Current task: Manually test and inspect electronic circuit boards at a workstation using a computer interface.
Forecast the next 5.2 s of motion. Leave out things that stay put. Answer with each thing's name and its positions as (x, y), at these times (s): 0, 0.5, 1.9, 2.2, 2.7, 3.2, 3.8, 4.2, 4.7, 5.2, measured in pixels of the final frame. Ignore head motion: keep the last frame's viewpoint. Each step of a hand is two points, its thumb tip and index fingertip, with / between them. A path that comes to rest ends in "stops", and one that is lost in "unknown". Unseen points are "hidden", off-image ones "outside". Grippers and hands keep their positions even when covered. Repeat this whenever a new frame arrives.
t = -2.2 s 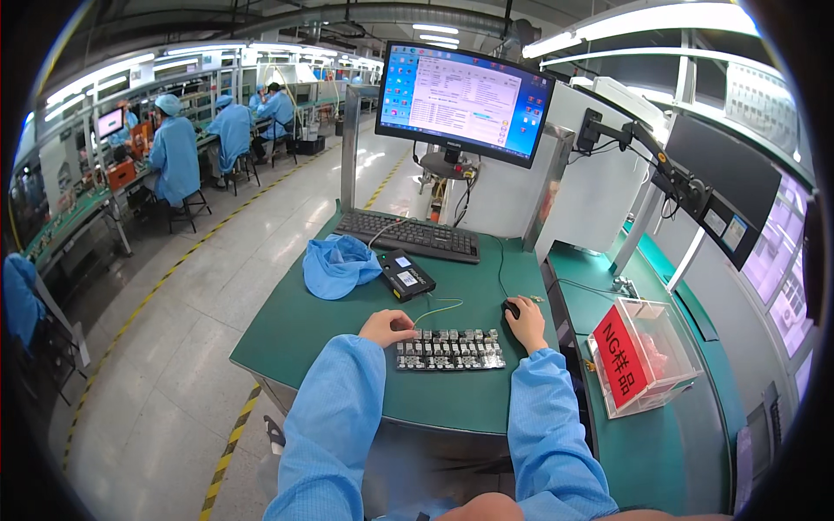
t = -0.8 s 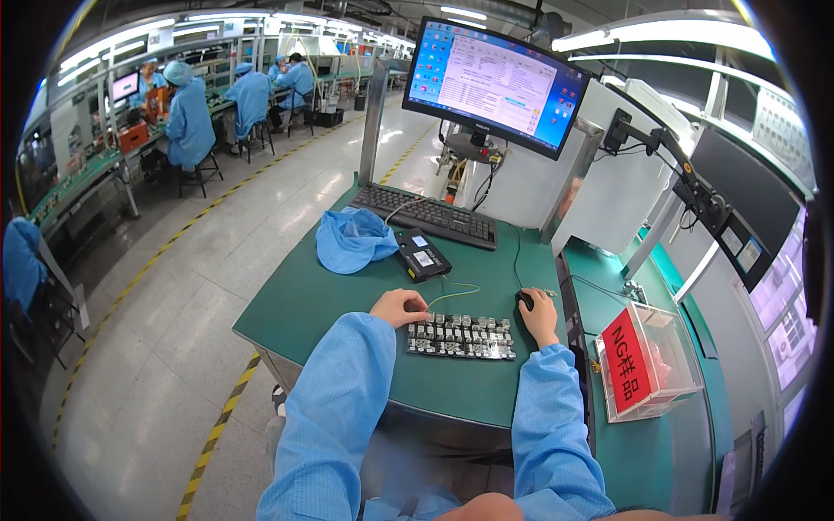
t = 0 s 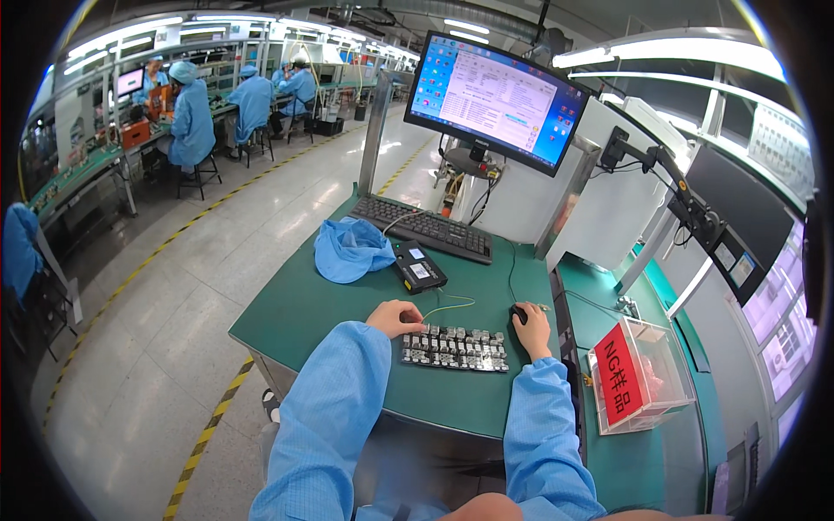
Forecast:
test probe with yellow-green wire: (437, 309) (439, 308) (437, 308) (437, 308) (436, 308) (436, 311) (435, 311) (433, 281) (454, 306) (456, 311)
left hand: (423, 330)/(418, 321) (421, 330)/(417, 322) (421, 329)/(417, 321) (421, 329)/(418, 321) (421, 329)/(416, 320) (420, 331)/(416, 323) (419, 330)/(414, 323) (423, 311)/(417, 309) (441, 327)/(433, 325) (442, 332)/(436, 328)

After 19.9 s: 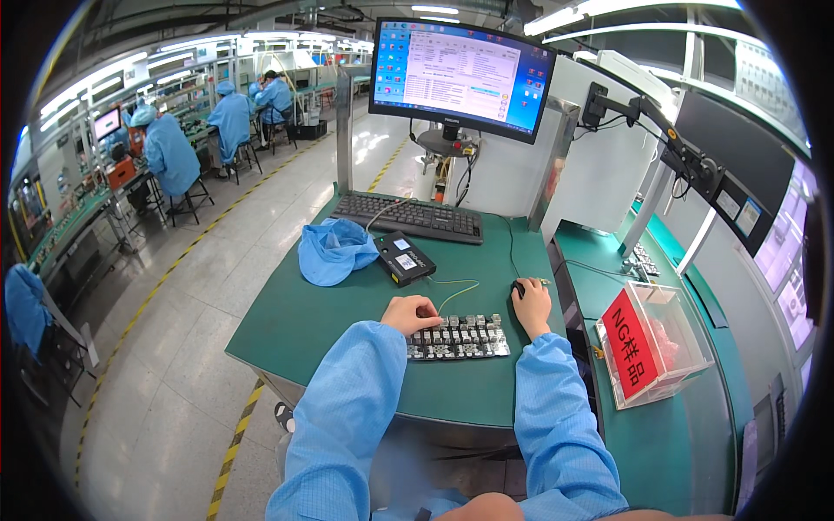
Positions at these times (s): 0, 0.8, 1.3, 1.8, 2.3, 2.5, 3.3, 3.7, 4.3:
test probe with yellow-green wire: (448, 297) (448, 297) (449, 297) (449, 297) (450, 297) (446, 295) (444, 293) (458, 291) (471, 298)
left hand: (439, 322)/(432, 317) (440, 322)/(432, 317) (439, 322)/(432, 317) (439, 323)/(432, 317) (440, 323)/(432, 318) (436, 322)/(428, 319) (435, 320)/(424, 317) (452, 321)/(442, 320) (463, 322)/(452, 321)

